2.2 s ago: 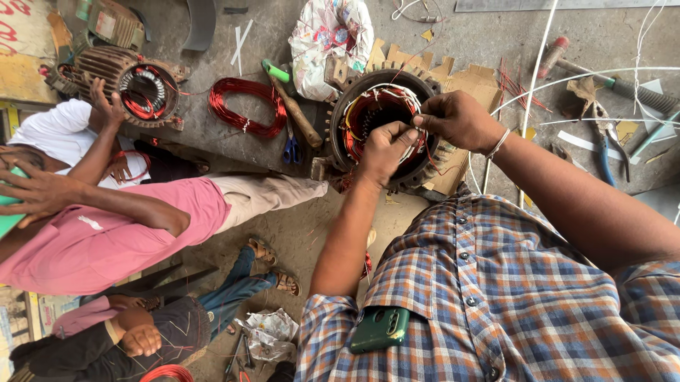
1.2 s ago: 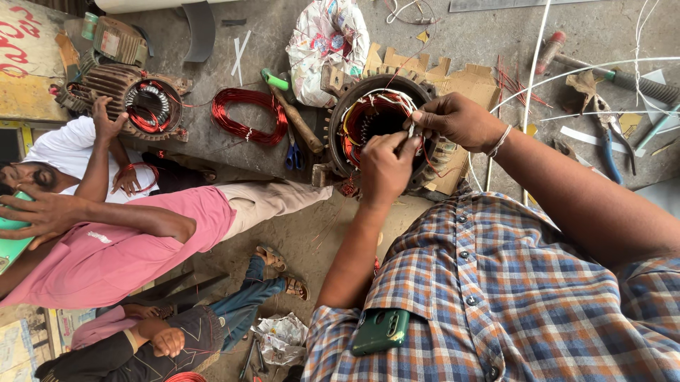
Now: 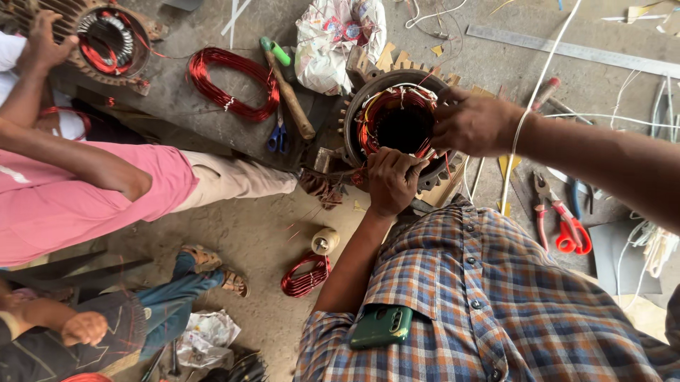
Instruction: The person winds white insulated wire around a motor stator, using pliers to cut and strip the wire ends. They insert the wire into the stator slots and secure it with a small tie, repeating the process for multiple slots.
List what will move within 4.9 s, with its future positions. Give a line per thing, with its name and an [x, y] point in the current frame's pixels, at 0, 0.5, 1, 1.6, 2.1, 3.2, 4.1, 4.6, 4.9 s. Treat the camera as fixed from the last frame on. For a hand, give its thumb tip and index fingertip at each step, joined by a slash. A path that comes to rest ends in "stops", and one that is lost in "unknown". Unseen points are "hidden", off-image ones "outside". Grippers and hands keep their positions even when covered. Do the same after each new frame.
short white sleeved lead wire: [427, 155] [446, 135] [425, 136] [383, 161] [379, 133] [381, 151] [389, 122] [386, 131] [386, 133]
left hand: [427, 161]/[417, 163] [450, 149]/[436, 152] [437, 151]/[421, 143] [375, 126]/[386, 144] [381, 136]/[372, 133] [377, 135]/[383, 136] [386, 137]/[394, 148] [382, 114]/[397, 123] [380, 113]/[387, 111]
right hand: [437, 147]/[426, 146] [456, 114]/[449, 121] [428, 115]/[421, 127] [386, 123]/[378, 113] [385, 124]/[382, 113] [387, 119]/[388, 112] [390, 179]/[394, 170] [388, 176]/[392, 170] [409, 158]/[404, 149]

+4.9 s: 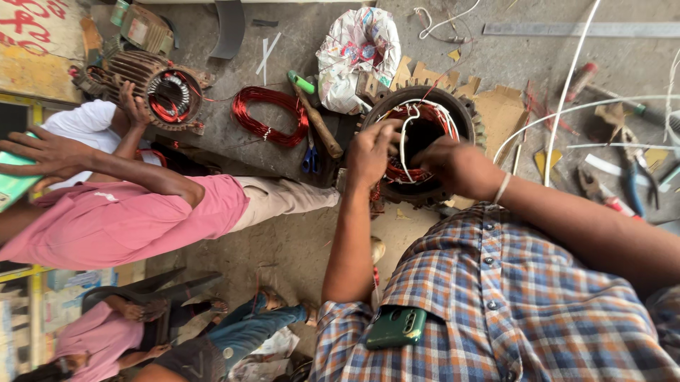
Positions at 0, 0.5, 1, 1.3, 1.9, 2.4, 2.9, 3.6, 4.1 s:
short white sleeved lead wire: [403, 146] [431, 146] [424, 144] [406, 143] [413, 139] [405, 129] [402, 116] [397, 109] [393, 111]
left hand: [394, 129]/[402, 125] [432, 127]/[435, 125] [430, 96]/[433, 96] [428, 132]/[426, 117] [420, 130]/[428, 122] [416, 105]/[414, 106] [421, 87]/[415, 89] [423, 99]/[409, 89] [429, 127]/[420, 120]
right hand: [427, 168]/[422, 159] [448, 113]/[454, 118] [449, 113]/[451, 107] [453, 120]/[454, 106] [466, 116]/[462, 105] [446, 120]/[444, 112] [448, 121]/[449, 112] [445, 123]/[445, 116] [448, 122]/[450, 111]

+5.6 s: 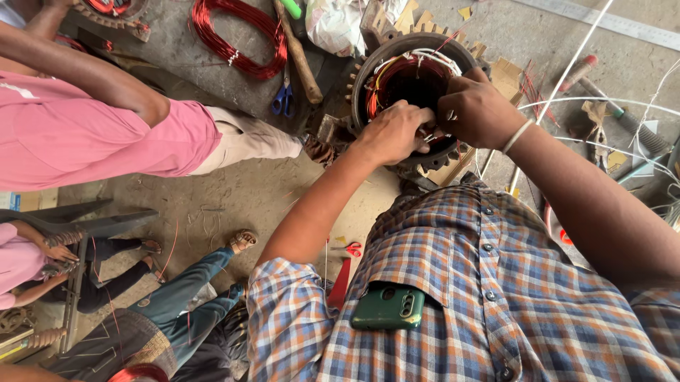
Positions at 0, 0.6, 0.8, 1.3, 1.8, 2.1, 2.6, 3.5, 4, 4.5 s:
left hand: [426, 145]/[426, 123] [418, 141]/[421, 121] [417, 138]/[418, 121] [425, 136]/[419, 118] [436, 150]/[430, 139] [428, 82]/[433, 72] [426, 74]/[439, 66] outside [435, 70]/[426, 61] [437, 57]/[429, 54]
right hand: [434, 132]/[438, 120] [438, 114]/[440, 111] [432, 109]/[438, 106] [437, 102]/[463, 54] [452, 119]/[460, 81] [440, 114]/[450, 72] [443, 118]/[456, 83] [440, 115]/[451, 81] [441, 118]/[452, 83] [445, 114]/[455, 78]

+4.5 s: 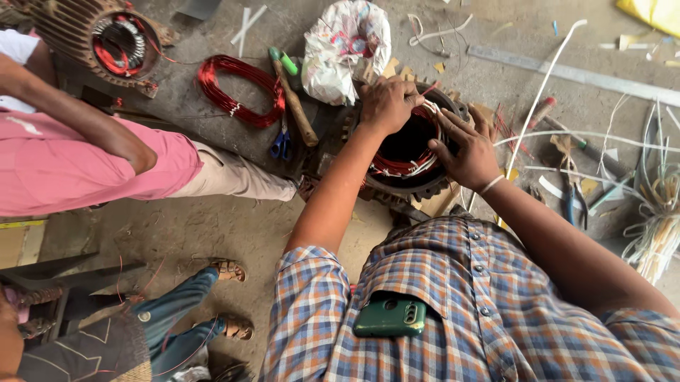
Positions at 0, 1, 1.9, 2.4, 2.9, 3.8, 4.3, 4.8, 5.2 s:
short white sleeved lead wire: [430, 107] [439, 124] stops
thin copper lead wire: hidden [451, 149] [451, 149] [446, 183] [452, 178] [497, 206] [360, 237] [365, 290] [452, 193]
left hand: [421, 97]/[414, 96] [375, 149]/[375, 129] [378, 131]/[406, 113] [308, 192]/[302, 170] [321, 188]/[322, 174] [300, 167]/[303, 157] [353, 191]/[356, 177] [377, 181]/[357, 154] [356, 161]/[354, 156]
right hand: [432, 143]/[438, 113] [528, 105]/[557, 77] [468, 212]/[476, 198] [429, 186]/[445, 179] [505, 203]/[498, 205] outside outside outside [486, 201]/[478, 203]

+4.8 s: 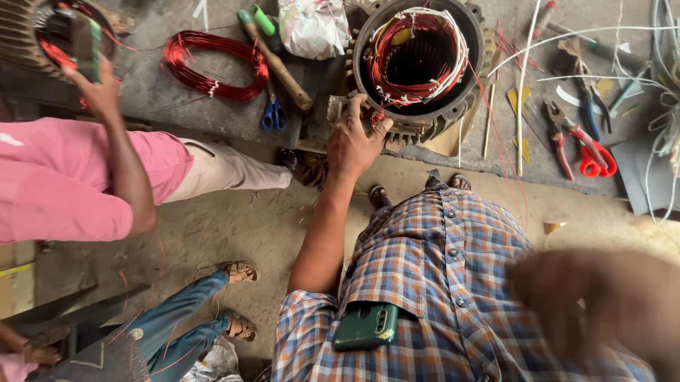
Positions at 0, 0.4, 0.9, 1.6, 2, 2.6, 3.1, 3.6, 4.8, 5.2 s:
long white insulating sleeve: [574, 34] [574, 34] [574, 34] [574, 34] [574, 34] [542, 54] [564, 54] [585, 70] [543, 138] [536, 143]
thin copper lead wire: [494, 127] [489, 95] [484, 82] [492, 172] [435, 155] [446, 141] [478, 151] [443, 119] [522, 57] [513, 65]
left hand: [391, 119]/[363, 96] [363, 105]/[361, 99] [394, 128]/[388, 109] [469, 132]/[476, 137] [380, 213]/[383, 199] [312, 349]/[309, 343] [352, 215]/[350, 207] [418, 199]/[420, 184] [442, 126]/[431, 116] [447, 129]/[428, 118]
right hand: [599, 310]/[573, 303] [507, 120]/[497, 127] [477, 132]/[471, 128] [628, 287]/[627, 291] [613, 114]/[611, 116] [532, 52]/[526, 36] [537, 61]/[530, 43] [583, 62]/[574, 59] [459, 63]/[452, 56] [457, 67]/[450, 65]

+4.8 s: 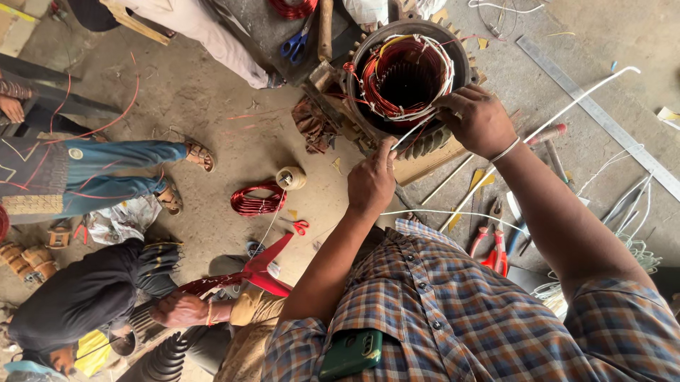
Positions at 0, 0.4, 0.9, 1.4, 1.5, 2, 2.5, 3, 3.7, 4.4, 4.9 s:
long white insulating sleeve: [425, 210] [422, 212] [392, 197] [359, 179] [358, 179] [349, 186] [353, 191] [353, 191] [356, 192] [335, 193] [319, 199]
left hand: [392, 152]/[391, 138] [398, 159]/[390, 140] [382, 137]/[385, 132] [390, 112]/[385, 112] [390, 111]/[386, 109] [361, 126]/[360, 121] [357, 144]/[357, 140] [358, 141]/[359, 139] [350, 142]/[352, 139] [330, 154]/[331, 150] [297, 152]/[295, 148]
right hand: [438, 113]/[437, 103] [436, 116]/[431, 110] [443, 113]/[440, 112] [428, 119]/[428, 99] [403, 118]/[404, 103] [395, 109]/[393, 105] [400, 106]/[399, 103] [405, 105]/[405, 104] [398, 110]/[398, 108] [565, 189]/[569, 184] [494, 266]/[499, 266]

